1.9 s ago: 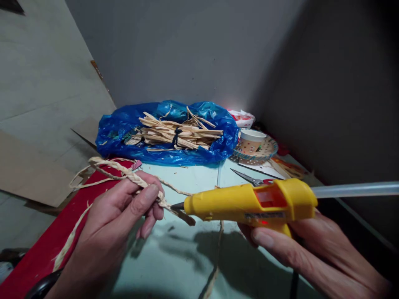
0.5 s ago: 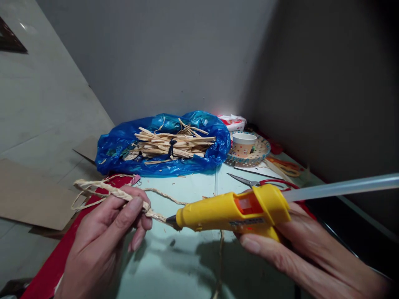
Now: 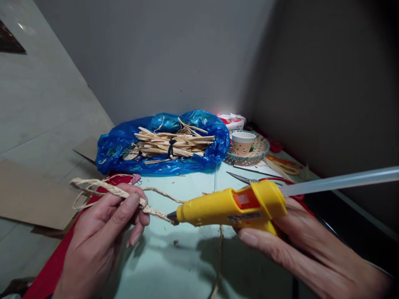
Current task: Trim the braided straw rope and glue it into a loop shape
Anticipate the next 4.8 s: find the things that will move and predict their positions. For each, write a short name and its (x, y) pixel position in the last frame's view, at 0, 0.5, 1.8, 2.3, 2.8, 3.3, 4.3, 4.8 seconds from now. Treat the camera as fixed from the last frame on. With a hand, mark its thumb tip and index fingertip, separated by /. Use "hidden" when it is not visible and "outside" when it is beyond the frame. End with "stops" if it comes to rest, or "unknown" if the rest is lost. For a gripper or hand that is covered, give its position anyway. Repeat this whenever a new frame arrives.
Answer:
yellow hot glue gun: (234, 208) (234, 208) (232, 181) (227, 195) (229, 189) stops
braided straw rope: (136, 199) (133, 198) (130, 189) (136, 194) (164, 213) (179, 210) (186, 216) (186, 216)
left hand: (146, 196)/(145, 199) (142, 193)/(142, 197) (134, 181)/(136, 187) (143, 192)/(146, 198) (158, 199)/(160, 205) (165, 206)/(167, 201) (185, 222)/(190, 212) (183, 221)/(189, 213)
right hand: (245, 238)/(238, 240) (241, 234)/(249, 248) (232, 176)/(217, 202) (227, 197)/(239, 215) (188, 217)/(188, 222) (193, 216)/(203, 221) (200, 208)/(212, 219) (201, 211)/(207, 222)

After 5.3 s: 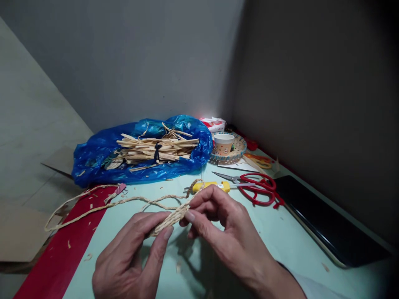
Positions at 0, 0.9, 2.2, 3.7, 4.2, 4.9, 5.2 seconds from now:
braided straw rope: (173, 218) (172, 226) (184, 227) (189, 229) (192, 219) (195, 214) (199, 217)
left hand: (167, 227)/(172, 218) (163, 235)/(170, 227) (179, 236)/(188, 230) (191, 242)/(191, 249) (194, 229)/(199, 231) (201, 244)/(203, 255) (200, 271)/(219, 260)
right hand: (183, 211)/(190, 211) (184, 227)/(178, 220) (185, 214)/(182, 219) (195, 220)/(194, 197) (197, 208)/(196, 189) (200, 198)/(200, 183) (207, 197)/(203, 180)

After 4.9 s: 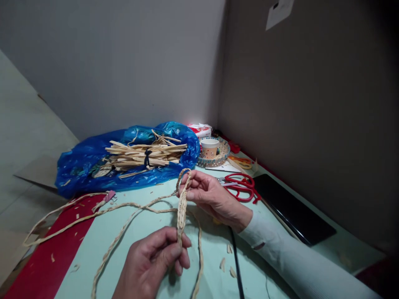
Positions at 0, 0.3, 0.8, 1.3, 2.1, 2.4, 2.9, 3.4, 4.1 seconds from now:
braided straw rope: (181, 212) (185, 213) (180, 225) (173, 233) (176, 229) (175, 228) (175, 231) (172, 232) (170, 220)
left hand: (186, 238)/(190, 248) (185, 261)/(204, 251) (166, 220)/(171, 227) (171, 221)/(167, 239) (173, 224)/(169, 230) (170, 219)/(160, 232) (168, 213)/(164, 236) (171, 215)/(177, 232) (176, 225)/(182, 243)
right hand: (185, 197)/(186, 184) (190, 195)/(188, 181) (183, 210)/(181, 194) (173, 222)/(173, 207) (176, 218)/(175, 203) (176, 219)/(174, 202) (176, 219)/(174, 204) (173, 220)/(173, 204) (169, 221)/(169, 215)

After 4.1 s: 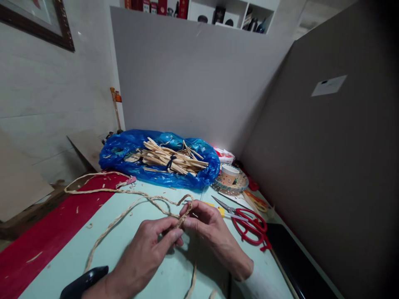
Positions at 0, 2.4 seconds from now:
braided straw rope: (181, 220) (151, 154)
left hand: (184, 228)/(185, 247) (148, 140)/(154, 138)

